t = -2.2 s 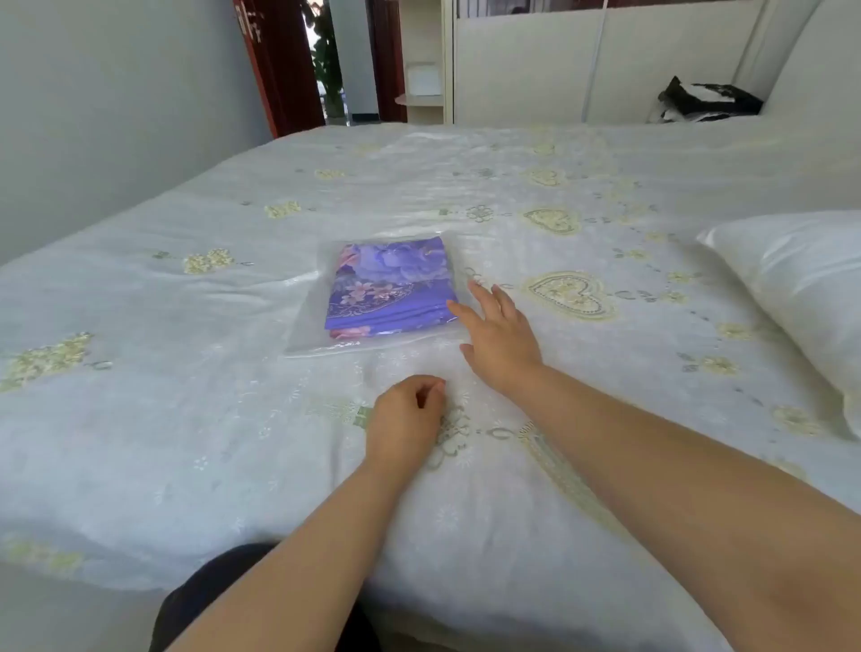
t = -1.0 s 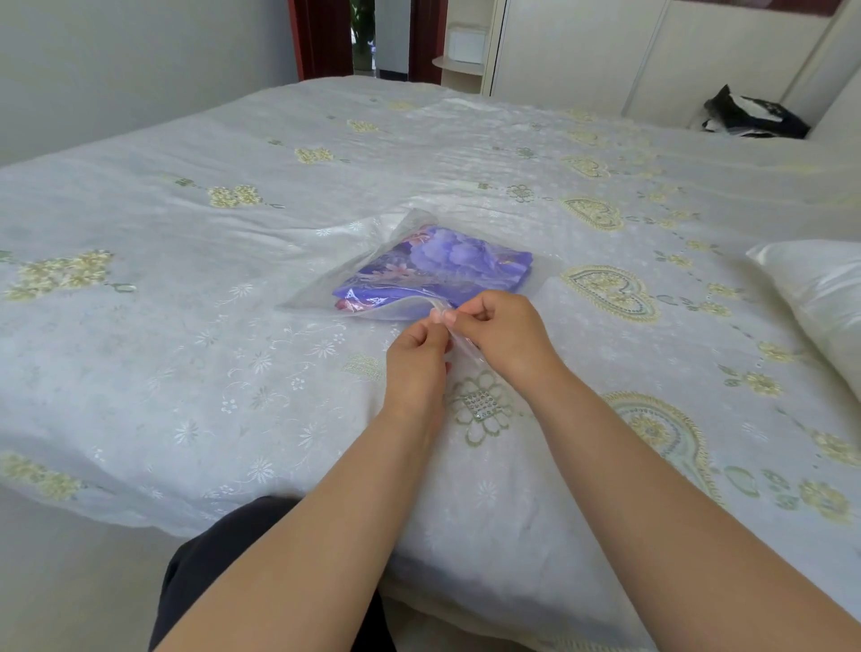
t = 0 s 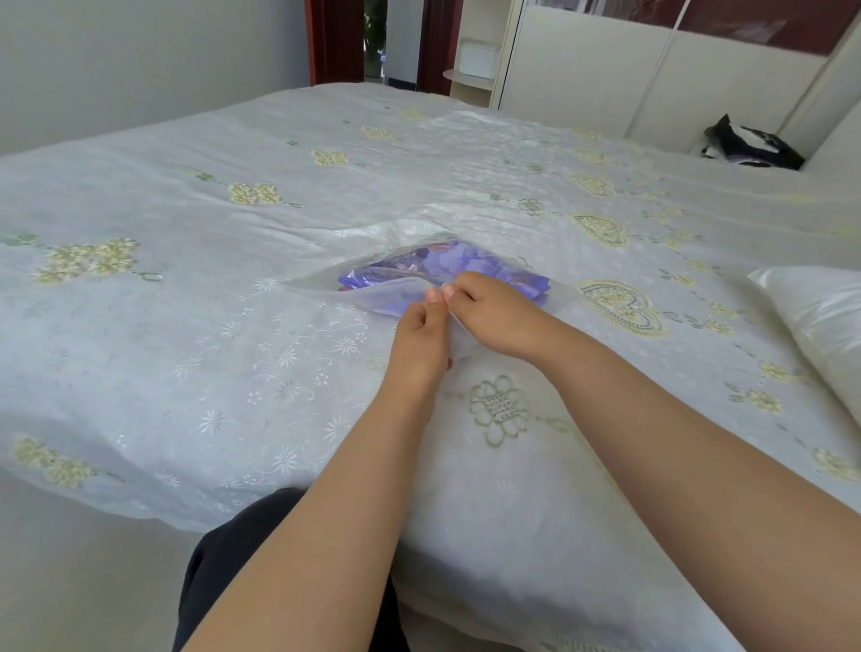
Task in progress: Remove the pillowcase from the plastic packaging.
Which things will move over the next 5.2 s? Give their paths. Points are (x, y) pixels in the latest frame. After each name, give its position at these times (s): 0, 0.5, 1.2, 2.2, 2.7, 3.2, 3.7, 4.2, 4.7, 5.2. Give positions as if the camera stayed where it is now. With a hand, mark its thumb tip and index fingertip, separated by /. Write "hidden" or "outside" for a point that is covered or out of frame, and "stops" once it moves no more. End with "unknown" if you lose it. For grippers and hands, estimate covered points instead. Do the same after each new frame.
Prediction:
clear plastic bag: (433, 273) (432, 277) (436, 281) (438, 291) (436, 310) (435, 304) (461, 311) (458, 305) (484, 318) (516, 318)
purple floral pillowcase: (444, 268) (446, 273) (448, 276) (452, 286) (450, 298) (451, 291) (461, 298) (462, 290) (475, 295) (497, 308)
left hand: (434, 285)/(456, 314) (444, 296)/(435, 329) (446, 292)/(470, 309) (410, 327)/(398, 329) (370, 344)/(332, 286) (335, 323)/(279, 267) (346, 313)/(323, 249) (380, 316)/(381, 276) (422, 317)/(406, 334) (517, 348)/(509, 362)
right hand: (443, 286)/(460, 312) (450, 299)/(462, 325) (443, 293)/(436, 317) (434, 326)/(449, 333) (439, 354)/(458, 364) (496, 351)/(477, 342) (474, 354)/(498, 382) (543, 343)/(531, 324) (596, 348)/(585, 314) (556, 370)/(554, 383)

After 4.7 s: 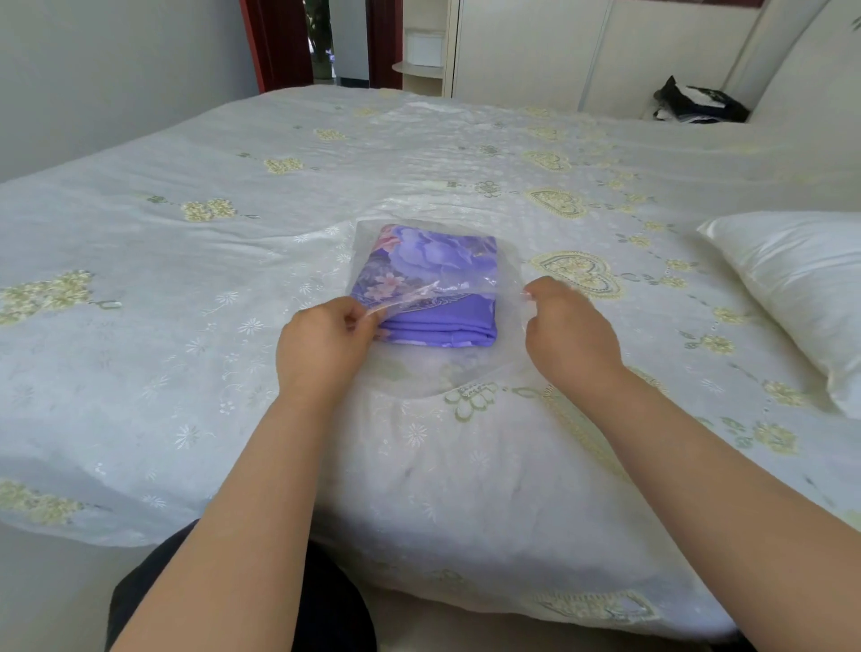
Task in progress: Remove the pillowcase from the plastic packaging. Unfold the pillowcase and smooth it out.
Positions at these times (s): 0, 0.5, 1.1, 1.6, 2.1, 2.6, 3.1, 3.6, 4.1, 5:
clear plastic bag: (430, 298) (448, 293) (518, 320) (501, 338) (246, 290) (150, 260) stops
purple floral pillowcase: (430, 280) (451, 289) (534, 322) (514, 337) (529, 274) (523, 307) (493, 304) (381, 257) (288, 268) (531, 354)
folded purple floral pillowcase: hidden hidden hidden hidden hidden hidden (463, 345) hidden hidden (363, 301)
left hand: (379, 307)/(366, 325) (469, 323)/(464, 338) (524, 328)/(517, 340) (367, 328)/(373, 297) (161, 308)/(112, 313) (285, 308)/(272, 302) (396, 284)/(398, 293) (327, 260)/(303, 190) (333, 289)/(310, 268) (523, 351)/(501, 375)
right hand: (546, 314)/(534, 283) (513, 341)/(513, 353) (584, 363)/(580, 366) (567, 356)/(566, 336) (585, 285)/(583, 277) (534, 342)/(563, 345) (489, 355)/(486, 336) (455, 302)/(473, 288) (385, 265)/(389, 265) (488, 406)/(465, 389)

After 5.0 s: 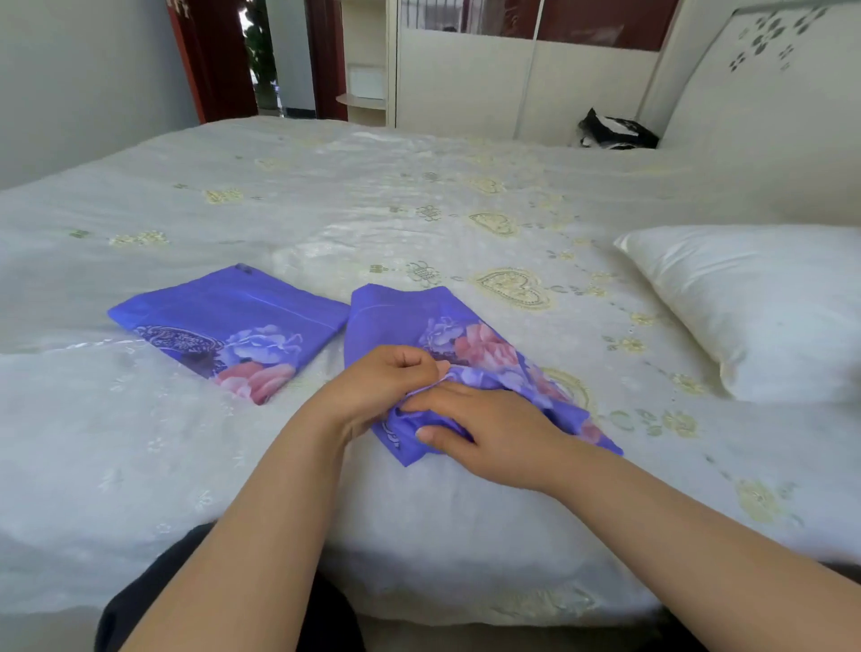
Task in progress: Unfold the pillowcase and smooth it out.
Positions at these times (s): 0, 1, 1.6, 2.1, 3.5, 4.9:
purple floral pillowcase: (457, 366) (419, 381) (413, 393) (420, 409) (500, 250) (444, 415)
left hand: (451, 363)/(433, 387) (440, 425)/(453, 418) (459, 406)/(467, 433) (473, 339)/(459, 373) (223, 93)/(272, 118) (379, 374)/(353, 361)
right hand: (420, 418)/(399, 403) (548, 403)/(554, 411) (532, 418)/(520, 387) (565, 375)/(535, 374) (686, 239)/(651, 207) (623, 357)/(629, 381)

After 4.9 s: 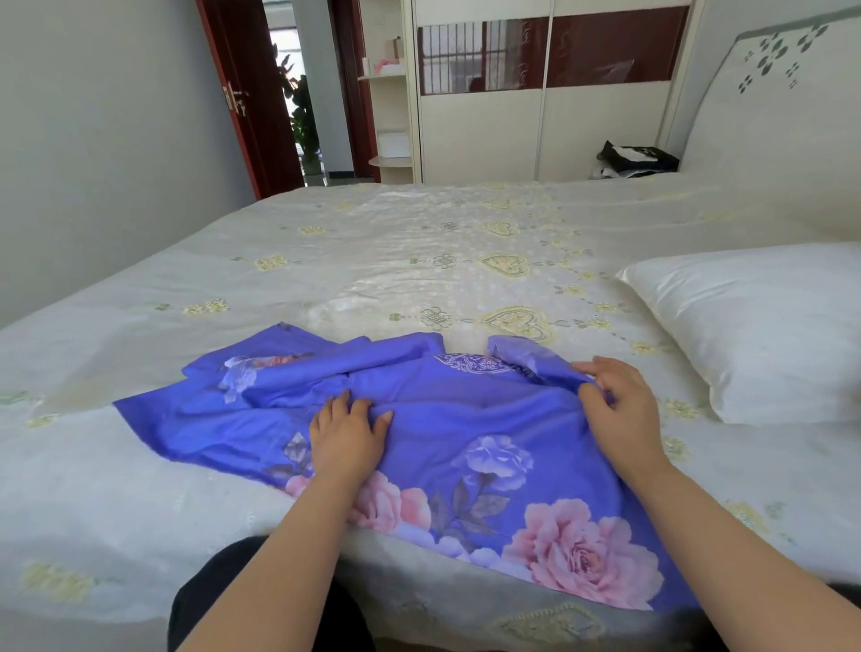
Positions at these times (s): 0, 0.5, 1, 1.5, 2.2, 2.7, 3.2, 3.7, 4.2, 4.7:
purple floral pillowcase: (437, 444) (415, 453) (410, 493) (459, 569) (604, 442) (489, 319) (459, 310) (446, 364) (453, 369) (456, 372)
left hand: (384, 411)/(365, 400) (383, 401)/(366, 415) (413, 398)/(403, 422) (488, 435)/(518, 419) (328, 353)/(333, 359) (321, 232)/(341, 226) (294, 343)/(273, 347) (460, 371)/(416, 348) (381, 318)/(384, 325) (385, 329)/(365, 308)
right hand: (586, 386)/(592, 407) (492, 436)/(501, 442) (481, 444)/(491, 445) (501, 460)/(473, 435) (697, 166)/(642, 121) (643, 191)/(621, 183) (552, 366)/(513, 358) (474, 433)/(501, 450) (468, 427)/(459, 406) (518, 380)/(517, 372)

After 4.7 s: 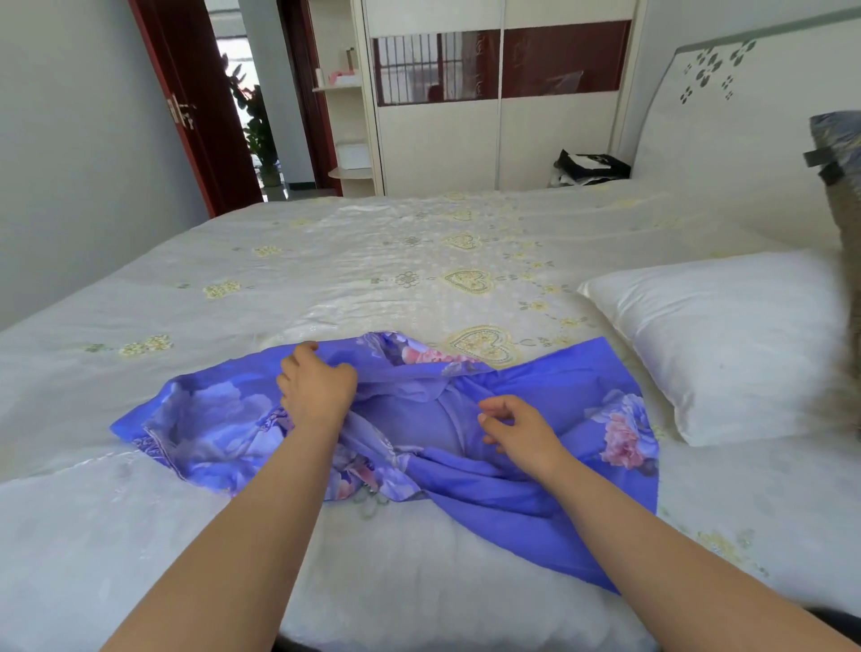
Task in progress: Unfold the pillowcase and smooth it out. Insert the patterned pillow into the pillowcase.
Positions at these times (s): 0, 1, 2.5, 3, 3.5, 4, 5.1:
purple floral pillowcase: (410, 430) (358, 425) stops
dark blue patterned pillow: (842, 195) outside (760, 364) (724, 479) (729, 471) (702, 453) (708, 469)
left hand: (338, 368)/(317, 346) (630, 378)/(637, 385) (596, 546)/(595, 452) (499, 428)/(517, 399) (558, 404)/(547, 351) (548, 418)/(518, 401) (545, 442)/(524, 401)
right hand: (484, 416)/(482, 406) outside (564, 343)/(575, 330) (543, 398)/(563, 399) (553, 398)/(543, 365) (544, 431)/(528, 349) (530, 480)/(518, 369)

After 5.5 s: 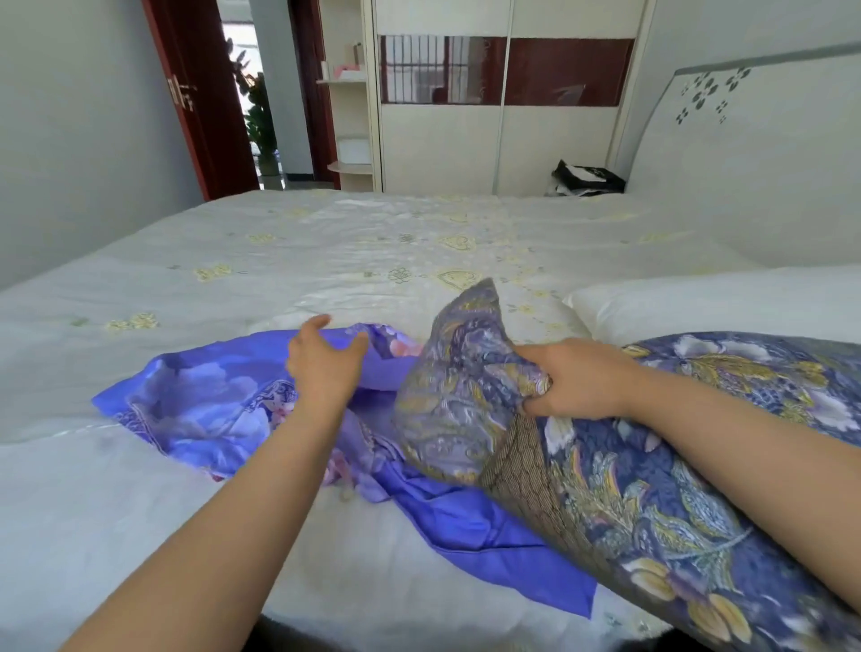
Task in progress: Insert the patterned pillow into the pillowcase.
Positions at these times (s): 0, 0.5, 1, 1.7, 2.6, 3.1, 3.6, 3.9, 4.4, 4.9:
purple floral pillowcase: (343, 423) (287, 406) (268, 411) (303, 393) (325, 366) (332, 336) (340, 327) (323, 346) (321, 322) (318, 343)
dark blue patterned pillow: (652, 450) (568, 416) (559, 418) (579, 425) (588, 419) (572, 420) (569, 419) (553, 422) (557, 459) (549, 463)
left hand: (371, 340)/(338, 321) (317, 388)/(331, 389) (293, 376)/(313, 378) (341, 275)/(356, 274) (373, 288)/(390, 286) (411, 351)/(397, 338) (357, 341)/(358, 345) (280, 428)/(281, 405) (355, 397)/(357, 383) (317, 376)/(326, 373)
right hand: (511, 404)/(496, 332) (418, 345)/(423, 284) (381, 389)/(373, 316) (374, 435)/(357, 368) (365, 433)/(351, 360) (378, 404)/(393, 358) (384, 393)/(398, 337) (392, 371)/(400, 341) (422, 300)/(427, 309) (370, 344)/(416, 334)

